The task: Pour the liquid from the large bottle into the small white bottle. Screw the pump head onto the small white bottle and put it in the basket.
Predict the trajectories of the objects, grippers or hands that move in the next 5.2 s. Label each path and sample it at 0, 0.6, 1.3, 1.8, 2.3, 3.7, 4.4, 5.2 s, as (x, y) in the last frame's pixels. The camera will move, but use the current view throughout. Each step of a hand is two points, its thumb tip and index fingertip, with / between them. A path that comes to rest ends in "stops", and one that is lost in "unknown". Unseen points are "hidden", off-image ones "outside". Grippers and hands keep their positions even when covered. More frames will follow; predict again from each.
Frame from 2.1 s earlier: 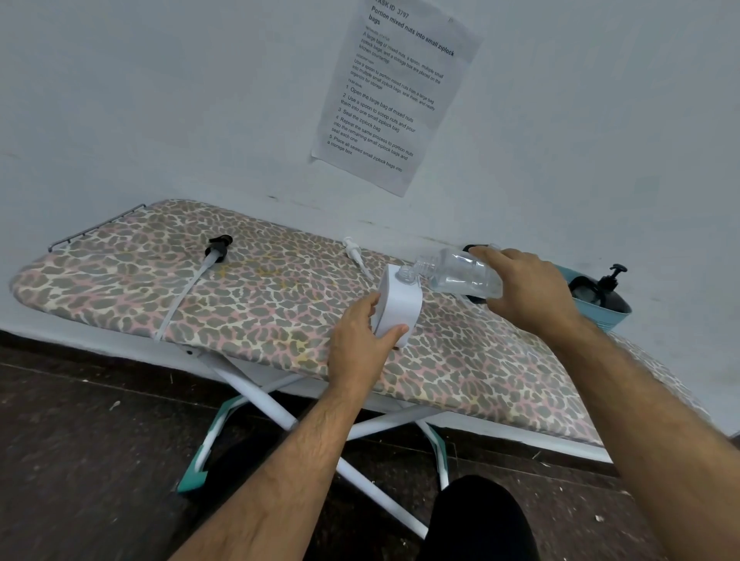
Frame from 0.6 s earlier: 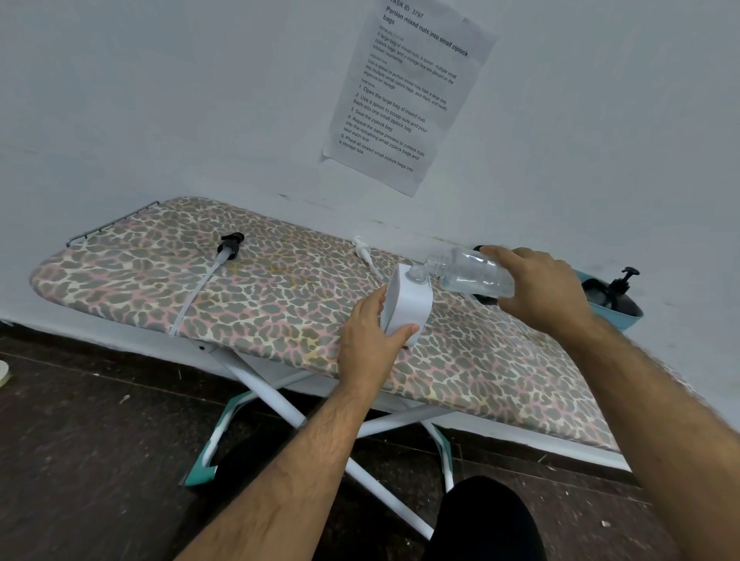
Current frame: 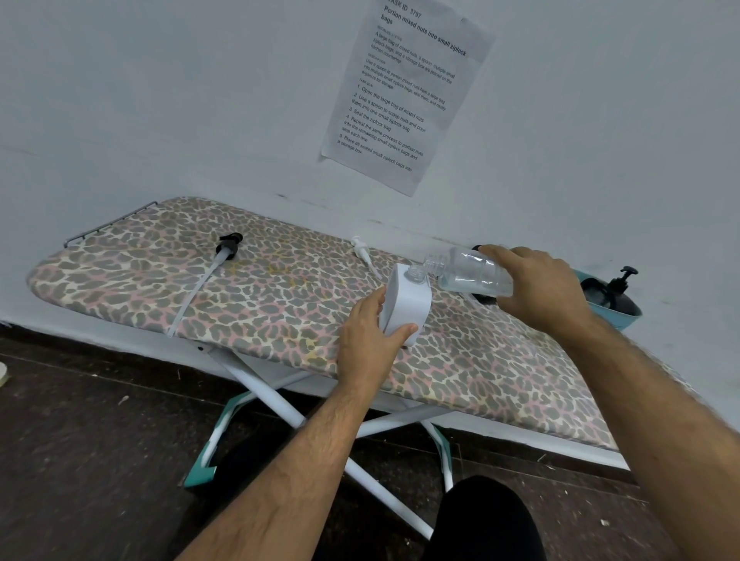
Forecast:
large clear plastic bottle: (481, 274) (481, 274) (481, 273) (479, 278) (492, 291) (508, 306) (512, 306) (512, 294)
left hand: (412, 324)/(381, 287) (413, 324)/(382, 289) (414, 325)/(383, 289) (414, 324)/(385, 289) (415, 324)/(389, 290) (399, 309)/(381, 285) (383, 307)/(381, 275) (391, 308)/(380, 278)
right hand: (492, 293)/(483, 247) (490, 293)/(483, 246) (489, 292)/(483, 245) (496, 302)/(483, 254) (474, 307)/(500, 269) (481, 308)/(524, 290) (488, 308)/(527, 288) (505, 275)/(520, 272)

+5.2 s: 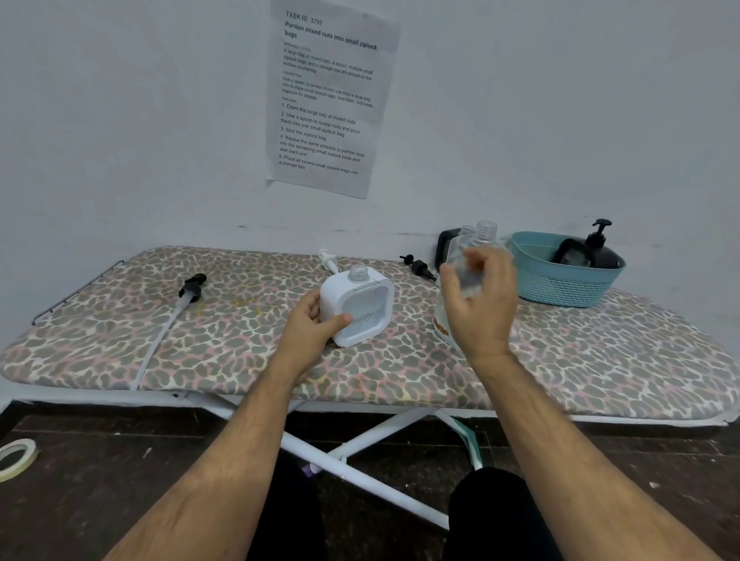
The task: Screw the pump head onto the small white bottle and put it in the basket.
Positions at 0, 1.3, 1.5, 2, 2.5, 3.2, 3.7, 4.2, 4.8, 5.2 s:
small white square bottle: (357, 307) (312, 302) (312, 302) (312, 303) stops
white pump head with tube: (328, 260) (328, 261) (327, 260) (330, 198) (307, 187) (305, 248) (308, 257) stops
left hand: (351, 317)/(336, 289) (300, 316)/(286, 290) (301, 316)/(285, 290) (299, 316)/(286, 290) (299, 315)/(286, 290) (300, 314)/(287, 291) (297, 299)/(280, 278) (304, 287)/(297, 264) stops
right hand: (447, 262)/(463, 254) (319, 250)/(337, 268) (318, 262)/(333, 271) (328, 195)/(328, 202) (307, 191)/(307, 185) (306, 256)/(305, 243) (308, 262)/(309, 253) (314, 262)/(318, 224) (298, 267)/(308, 219) (303, 269)/(316, 215)

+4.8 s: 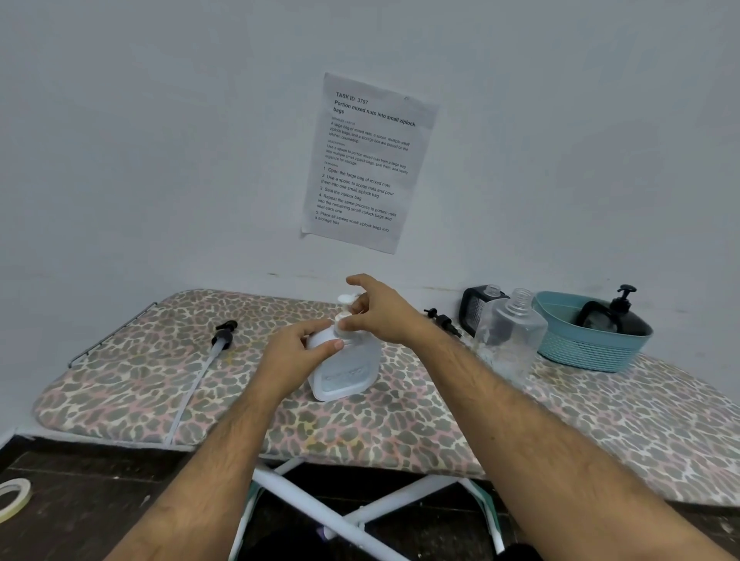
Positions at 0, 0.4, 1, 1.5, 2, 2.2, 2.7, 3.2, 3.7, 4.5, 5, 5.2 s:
right hand: (337, 324)/(347, 276) (341, 327)/(354, 273) (343, 325)/(354, 283) (340, 325)/(351, 283) (340, 326)/(349, 285) (338, 323)/(351, 282) (338, 330)/(356, 282) (348, 327)/(356, 278) (344, 332)/(350, 285) (346, 327)/(344, 287) (341, 330)/(335, 311) (335, 328)/(330, 323)

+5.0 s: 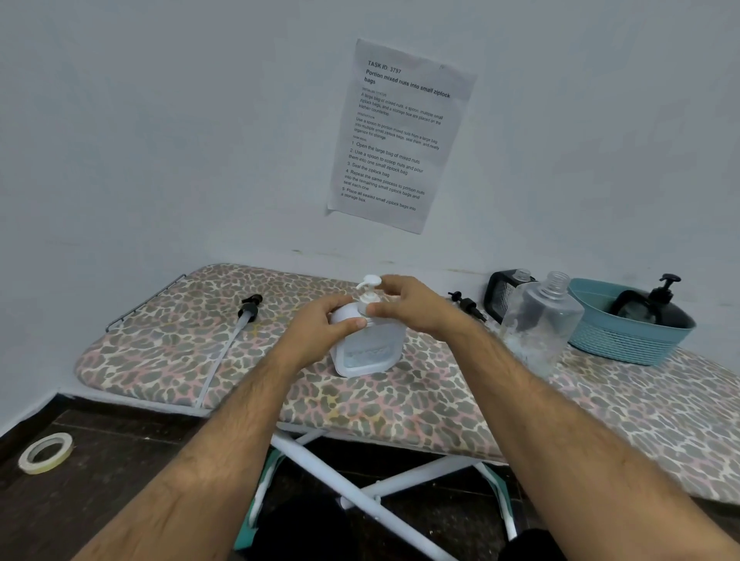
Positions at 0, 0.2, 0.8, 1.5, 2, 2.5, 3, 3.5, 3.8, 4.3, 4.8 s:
small white square bottle: (369, 341) (367, 341) (366, 343) (366, 343) (366, 341) (379, 346) (448, 309) (641, 258) (703, 244) (695, 258) (661, 275)
white pump head with tube: (369, 295) (367, 295) (368, 295) (369, 295) (368, 298) (380, 301) (456, 252) (670, 184) (738, 171) (719, 206) (677, 236)
left hand: (363, 318)/(354, 297) (363, 318)/(355, 299) (366, 318)/(360, 302) (366, 317)/(359, 300) (350, 324)/(343, 308) (355, 322)/(364, 314) (422, 271)/(441, 269) (614, 202)/(650, 208) (676, 188)/(710, 192) (679, 207)/(658, 221) (660, 247)/(650, 252)
right hand: (366, 306)/(361, 287) (360, 304)/(355, 299) (362, 305)/(377, 307) (363, 304)/(378, 307) (388, 312)/(384, 300) (394, 324)/(392, 309) (474, 298)/(476, 269) (695, 247)/(692, 214) outside (714, 255)/outside (666, 272)/(693, 264)

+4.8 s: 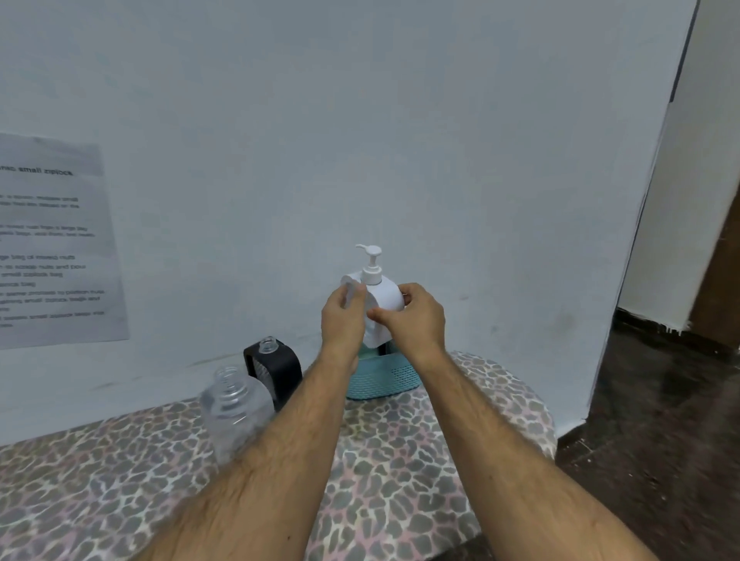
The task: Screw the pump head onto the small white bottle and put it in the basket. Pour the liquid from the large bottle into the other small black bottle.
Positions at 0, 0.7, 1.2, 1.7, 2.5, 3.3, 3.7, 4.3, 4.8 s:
small white square bottle: (375, 309) (375, 333) (377, 336) (384, 341) (386, 338) (362, 346) stops
white pump head with tube: (372, 268) (369, 312) stops
small black square bottle: (274, 370) (274, 370) (274, 370) (274, 370) (274, 370) (274, 370) (275, 356) (267, 327) (144, 327)
left hand: (359, 285)/(361, 288) (370, 335)/(370, 327) (371, 345)/(365, 337) (370, 340)/(368, 336) (373, 330)/(370, 337) (142, 434)/(177, 431) (192, 363)/(193, 352) (199, 343)/(192, 328) (57, 337)/(60, 294)
right hand: (369, 309)/(392, 291) (366, 339)/(387, 334) (366, 342)/(386, 343) (421, 335)/(417, 339) (419, 336)/(414, 335) (311, 367)/(315, 360) (268, 370)/(295, 343) (251, 336)/(268, 320) (123, 323)/(121, 291)

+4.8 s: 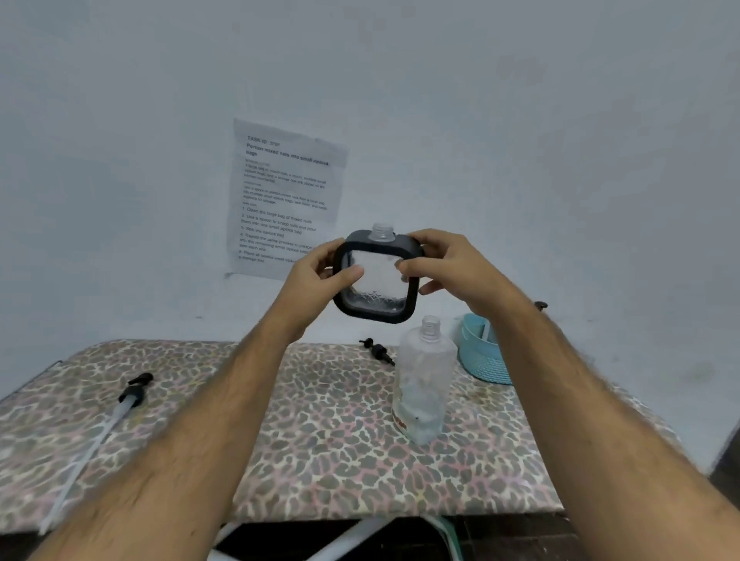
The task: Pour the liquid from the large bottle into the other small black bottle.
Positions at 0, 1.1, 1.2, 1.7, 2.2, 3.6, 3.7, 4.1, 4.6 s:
large clear plastic bottle: (423, 382) (423, 382) (423, 382) (424, 377) (414, 370) (384, 376) (384, 376) (384, 371) (384, 369)
small black square bottle: (377, 276) (321, 419) (322, 417) (321, 419) (322, 420) (315, 416) stops
left hand: (360, 269)/(355, 243) (310, 427)/(293, 398) (313, 427)/(293, 397) (315, 429)/(290, 400) (306, 428)/(296, 403) (324, 439)/(301, 413) stops
right hand: (403, 268)/(398, 248) (371, 397)/(369, 389) (405, 389)/(413, 393) (397, 386)/(448, 355) (395, 377)/(427, 338) (399, 394)/(383, 343) (400, 392)/(383, 342) (400, 387)/(380, 338) (401, 384)/(378, 336)

